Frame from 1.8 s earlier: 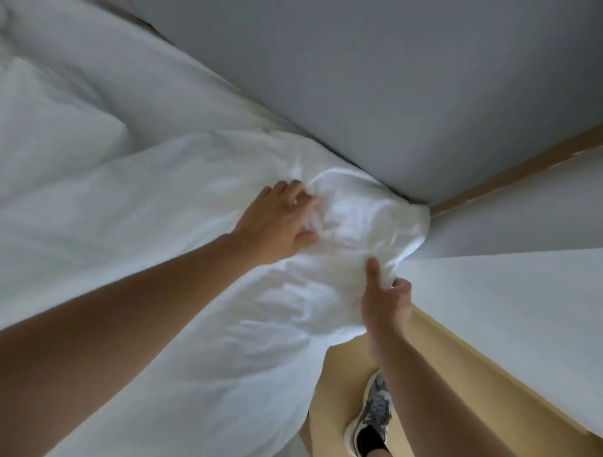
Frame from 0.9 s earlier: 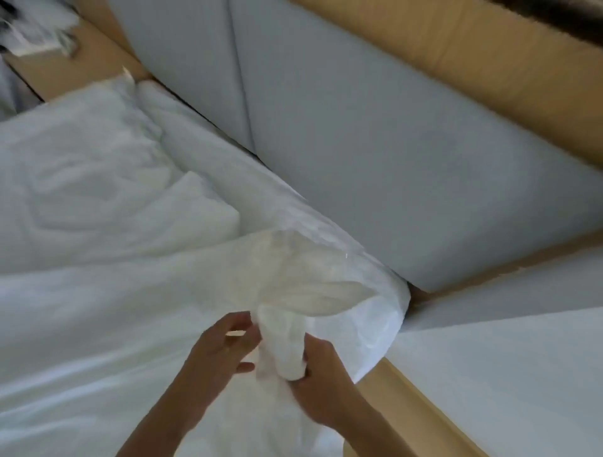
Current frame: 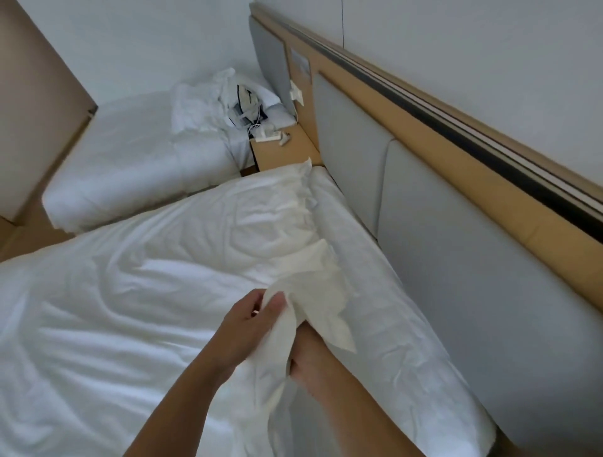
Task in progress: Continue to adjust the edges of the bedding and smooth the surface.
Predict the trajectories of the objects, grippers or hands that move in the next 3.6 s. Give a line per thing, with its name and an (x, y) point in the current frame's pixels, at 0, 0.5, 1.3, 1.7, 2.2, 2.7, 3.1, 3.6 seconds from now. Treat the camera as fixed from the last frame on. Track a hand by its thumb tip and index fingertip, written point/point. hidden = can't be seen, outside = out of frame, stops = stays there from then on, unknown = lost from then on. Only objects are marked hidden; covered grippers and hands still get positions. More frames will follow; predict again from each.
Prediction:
white duvet: (160, 311) (78, 332) (28, 346) outside (16, 346) (51, 336) (53, 330) (57, 329)
left hand: (279, 292)/(288, 297) (191, 315)/(197, 291) (118, 344)/(153, 335) (119, 341)/(154, 316) (147, 319)/(136, 329) (146, 310)/(137, 322) (172, 320)/(167, 335) (149, 339)/(155, 336)
right hand: (263, 299)/(253, 311) (206, 301)/(194, 305) (198, 320)/(179, 320) (139, 342)/(156, 316) (159, 317)/(152, 307) (219, 415)/(220, 408) (186, 346)/(189, 342) (213, 331)/(201, 331)

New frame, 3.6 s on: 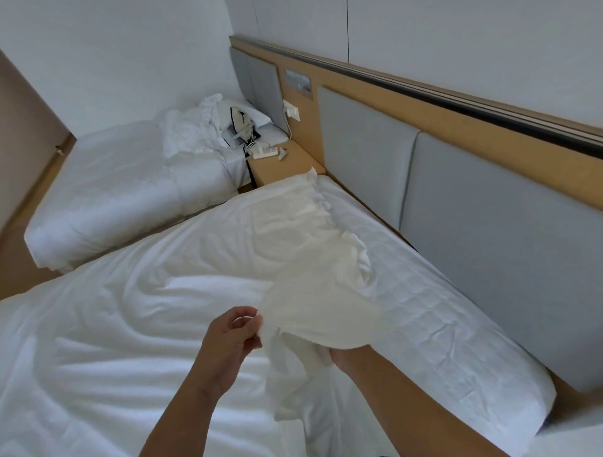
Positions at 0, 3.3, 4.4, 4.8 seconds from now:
white duvet: (170, 320) (163, 334) (147, 355) (175, 337)
left hand: (259, 322)/(262, 320) (275, 323)/(280, 302) (297, 338)/(295, 343) (294, 331)/(295, 342)
right hand: (315, 309)/(309, 308) (294, 324)/(286, 330) (297, 321)/(289, 336) (322, 306)/(314, 320)

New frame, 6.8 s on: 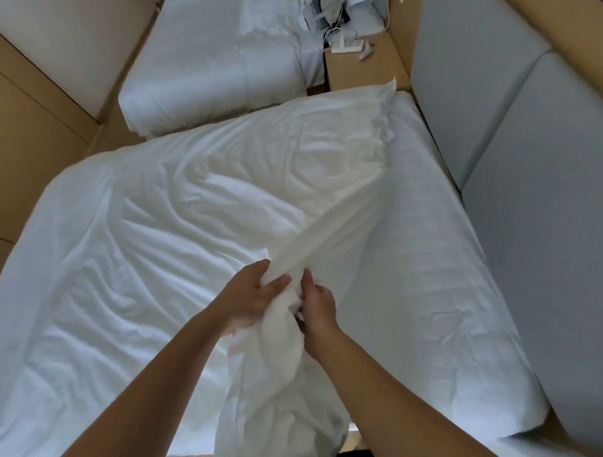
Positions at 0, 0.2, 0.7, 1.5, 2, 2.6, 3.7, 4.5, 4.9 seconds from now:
white duvet: (193, 250) (180, 252) (146, 239) (157, 231) (165, 219) (236, 177) (245, 204) (225, 194) (219, 205)
left hand: (290, 273)/(286, 283) (271, 256)/(272, 278) (242, 277)/(242, 271) (229, 356)/(257, 334) (302, 243)/(288, 252) (334, 181)/(329, 187) (294, 142)/(290, 144) (309, 200)/(317, 193) (320, 285)/(320, 291)
right hand: (302, 271)/(291, 288) (286, 275)/(277, 282) (285, 287)/(290, 297) (293, 250)/(303, 263) (277, 262)/(273, 284) (328, 202)/(316, 214) (334, 254)/(329, 271) (313, 181)/(308, 186) (341, 171)/(327, 189)

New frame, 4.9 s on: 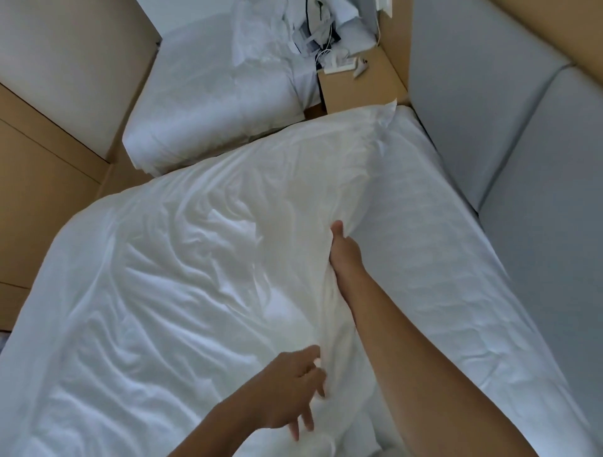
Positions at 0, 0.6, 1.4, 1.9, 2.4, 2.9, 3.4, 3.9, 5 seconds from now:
white duvet: (207, 273) (228, 251) (335, 299) (373, 327) (352, 344) (306, 366) (266, 395) (233, 407) (141, 406)
left hand: (323, 374)/(324, 375) (336, 248)/(341, 248) (439, 404)/(412, 358) (466, 425)/(460, 384) (331, 453)/(318, 449) outside outside outside outside
right hand: (338, 222)/(326, 238) (374, 228)/(365, 248) (446, 270)/(487, 281) (507, 348)/(521, 348) outside outside outside outside outside

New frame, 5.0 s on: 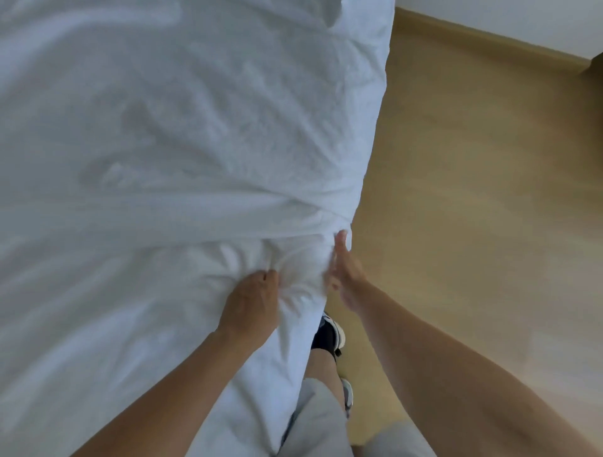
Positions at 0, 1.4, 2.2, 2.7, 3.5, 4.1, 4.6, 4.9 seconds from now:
white duvet: (160, 188) outside outside outside outside outside outside outside
left hand: (263, 301)/(273, 292) outside outside outside outside outside outside outside
right hand: (341, 226)/(321, 247) (347, 438)/(324, 452) outside outside outside outside outside outside

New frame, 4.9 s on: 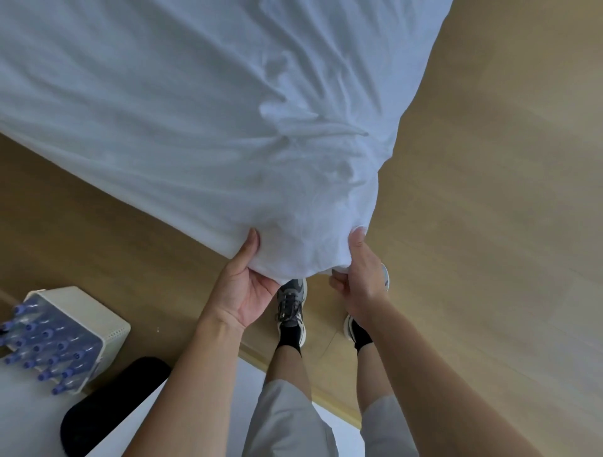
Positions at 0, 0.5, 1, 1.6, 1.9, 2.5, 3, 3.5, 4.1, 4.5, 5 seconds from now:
white duvet: (226, 104) (208, 104) (227, 110) (230, 119) (210, 98) (210, 96) (208, 101) (197, 93) (153, 22) outside outside
left hand: (258, 231)/(278, 223) (293, 254)/(286, 228) (309, 252)/(305, 232) (309, 295)/(307, 293) (281, 275)/(280, 270) (203, 260)/(225, 249) (154, 229)/(169, 208) (153, 222)/(179, 219) (215, 115)/(176, 74) (319, 60)/(297, 7) outside
right hand: (359, 224)/(334, 248) (312, 275)/(310, 271) (323, 296)/(314, 301) (341, 298)/(314, 306) (320, 285)/(314, 296) (331, 292)/(325, 300) (327, 299)/(319, 304) (321, 295)/(320, 304) (245, 170)/(297, 119) (350, 41)/(383, 62) outside/(422, 27)

